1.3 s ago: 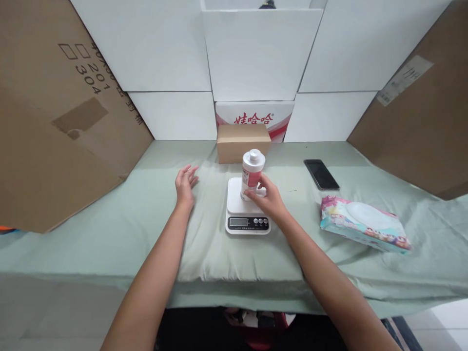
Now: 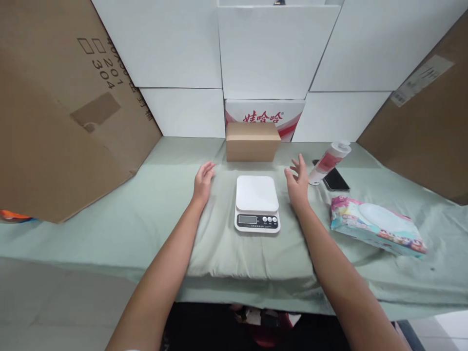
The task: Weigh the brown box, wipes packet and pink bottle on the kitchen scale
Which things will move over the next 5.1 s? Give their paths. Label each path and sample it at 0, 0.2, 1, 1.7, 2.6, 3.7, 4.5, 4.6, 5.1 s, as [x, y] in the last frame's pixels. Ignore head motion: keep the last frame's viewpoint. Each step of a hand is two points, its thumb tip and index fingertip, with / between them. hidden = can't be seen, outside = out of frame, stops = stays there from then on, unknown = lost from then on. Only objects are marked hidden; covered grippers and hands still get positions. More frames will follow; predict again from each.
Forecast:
small brown cardboard box: [252, 141] [252, 141] [252, 141] [252, 144] [267, 176] stops
left hand: [213, 169]/[212, 163] [213, 169]/[212, 163] [218, 164]/[218, 160] [224, 154]/[220, 149] [224, 190]/[223, 183] [223, 188]/[221, 185] stops
right hand: [286, 169]/[299, 154] [283, 168]/[290, 158] unknown

